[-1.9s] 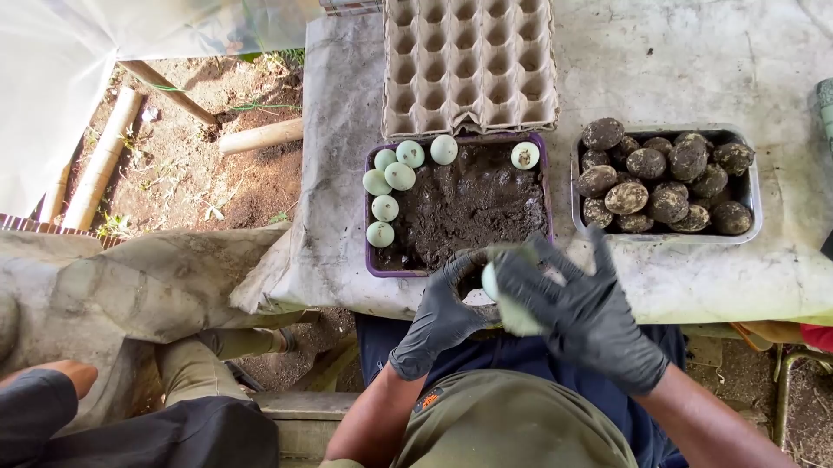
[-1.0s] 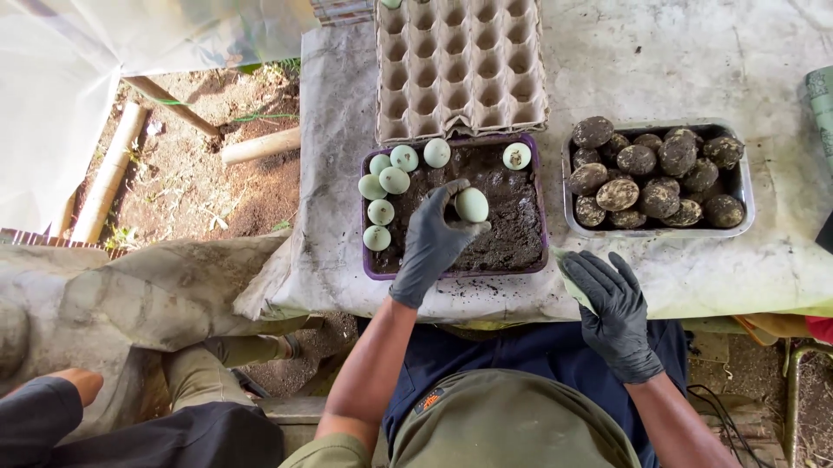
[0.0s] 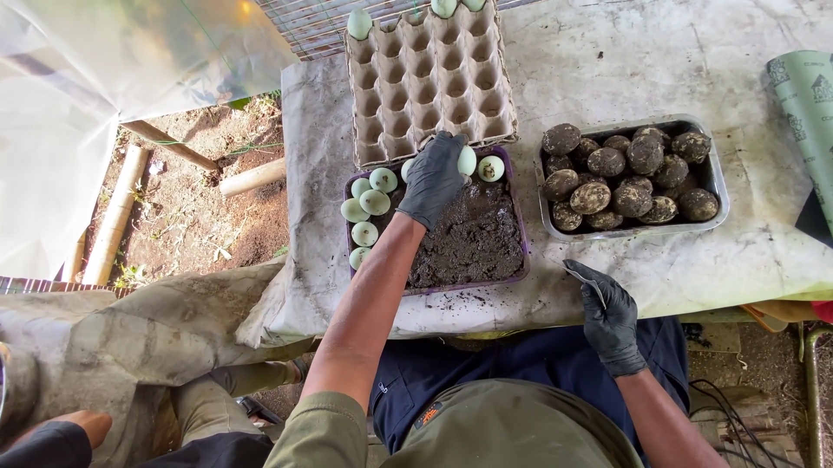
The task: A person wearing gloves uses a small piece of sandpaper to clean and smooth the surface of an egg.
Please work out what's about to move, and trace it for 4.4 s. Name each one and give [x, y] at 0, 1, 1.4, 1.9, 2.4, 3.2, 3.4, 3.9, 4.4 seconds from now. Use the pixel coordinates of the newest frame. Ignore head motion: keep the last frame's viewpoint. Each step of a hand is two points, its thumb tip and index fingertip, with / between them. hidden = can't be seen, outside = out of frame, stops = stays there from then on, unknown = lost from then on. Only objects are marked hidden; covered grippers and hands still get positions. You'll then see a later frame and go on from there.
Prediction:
small green piece of sandpaper: [586, 285] [564, 280] [559, 281] stops
pale green duck egg: [410, 170] [410, 170] [410, 170] [413, 169] [415, 170] [409, 154] [415, 172] [430, 215] [434, 222]
left hand: [464, 174]/[466, 137] [461, 167]/[464, 142] [404, 151]/[398, 129] [430, 174]/[410, 146] [431, 182]/[411, 150] [407, 148]/[402, 129] [407, 172]/[411, 153] [416, 218]/[429, 196] [419, 213]/[431, 199]
right hand: [580, 282]/[572, 265] [569, 287]/[551, 264] [566, 290]/[546, 269] stops

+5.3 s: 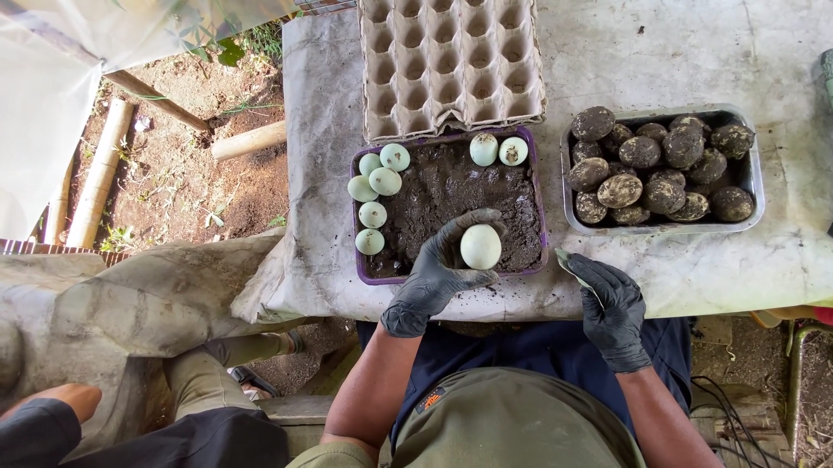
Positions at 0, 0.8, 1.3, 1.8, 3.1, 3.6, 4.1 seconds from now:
small green piece of sandpaper: [577, 274] [539, 303] [511, 314] [516, 316] [517, 295] [521, 287] [520, 304]
pale green duck egg: [480, 247] [491, 274] [490, 280] [490, 281] [497, 289] stops
left hand: [502, 280]/[487, 213] [505, 305]/[493, 242] [506, 312]/[491, 244] [507, 310]/[498, 254] [515, 315]/[500, 253] [508, 311]/[500, 258] [506, 319]/[496, 259]
right hand: [578, 281]/[562, 262] [545, 310]/[521, 289] [536, 325]/[493, 302] [532, 323]/[493, 297] [546, 322]/[498, 298] [553, 306]/[508, 276] [529, 323]/[495, 296]

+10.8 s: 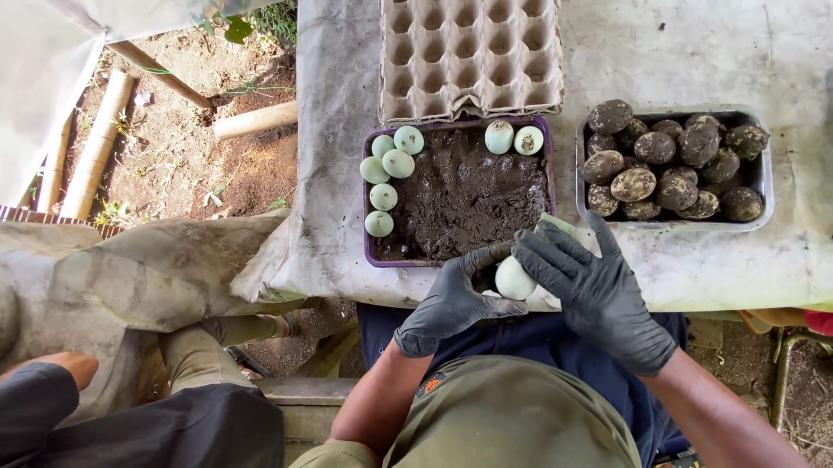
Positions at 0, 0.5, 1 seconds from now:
right hand: [565, 294]/[509, 270] [572, 295]/[568, 230] [562, 297]/[510, 283]

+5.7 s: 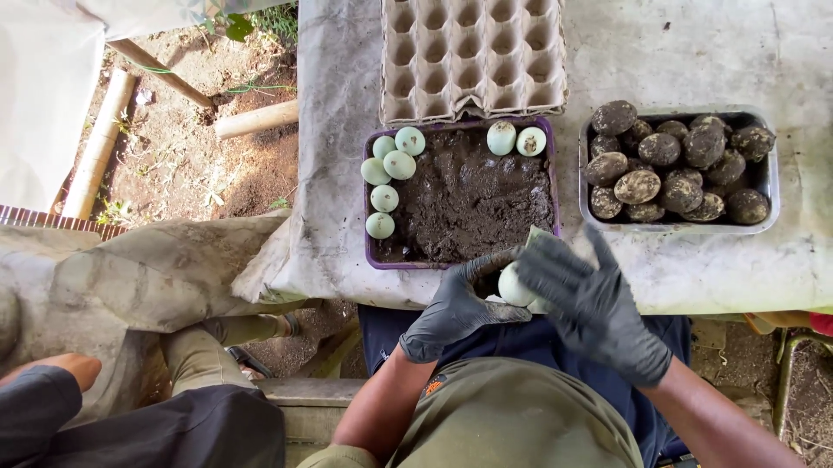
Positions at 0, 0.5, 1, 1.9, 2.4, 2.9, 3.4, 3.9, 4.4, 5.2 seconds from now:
small green piece of sandpaper: [541, 266] [539, 273] [539, 264] [531, 290] [533, 290] [549, 264] [543, 265] [537, 286] [543, 287] [541, 280]
left hand: [525, 319]/[522, 253] [525, 318]/[527, 254] [503, 279]/[522, 249] [523, 316]/[528, 258] [524, 322]/[530, 260] [529, 308]/[522, 250] [532, 321]/[526, 250] [529, 325]/[526, 255] [523, 320]/[524, 254] [523, 307]/[518, 251]
right hand: [546, 300]/[512, 276] [540, 317]/[506, 290] [536, 303]/[512, 267] [567, 282]/[522, 268] [575, 273]/[524, 272] [545, 299]/[514, 266] [537, 313]/[506, 282] [534, 315]/[502, 289] [541, 322]/[510, 289] [543, 323]/[505, 288]

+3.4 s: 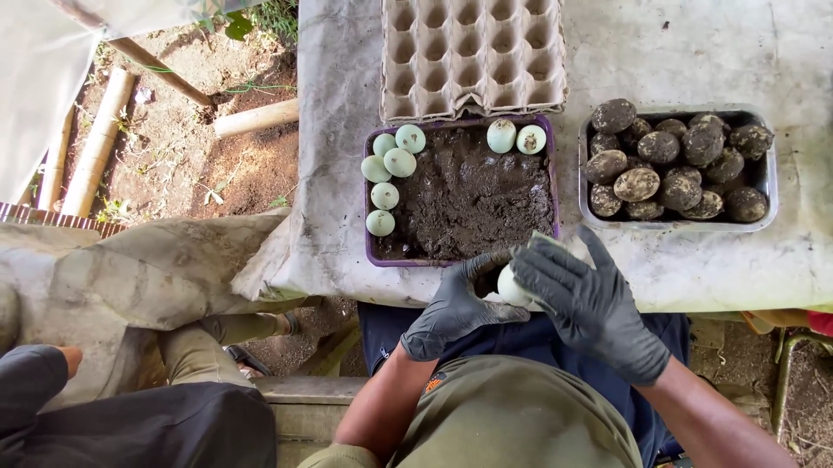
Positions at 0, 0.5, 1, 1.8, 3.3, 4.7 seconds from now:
small green piece of sandpaper: [541, 265] [535, 286] [541, 287] [539, 280] [529, 284] [537, 268]
left hand: [531, 321]/[524, 251] [527, 325]/[524, 255] [521, 319]/[522, 254] [522, 307]/[516, 252] [513, 304]/[515, 248] [524, 304]/[520, 259]

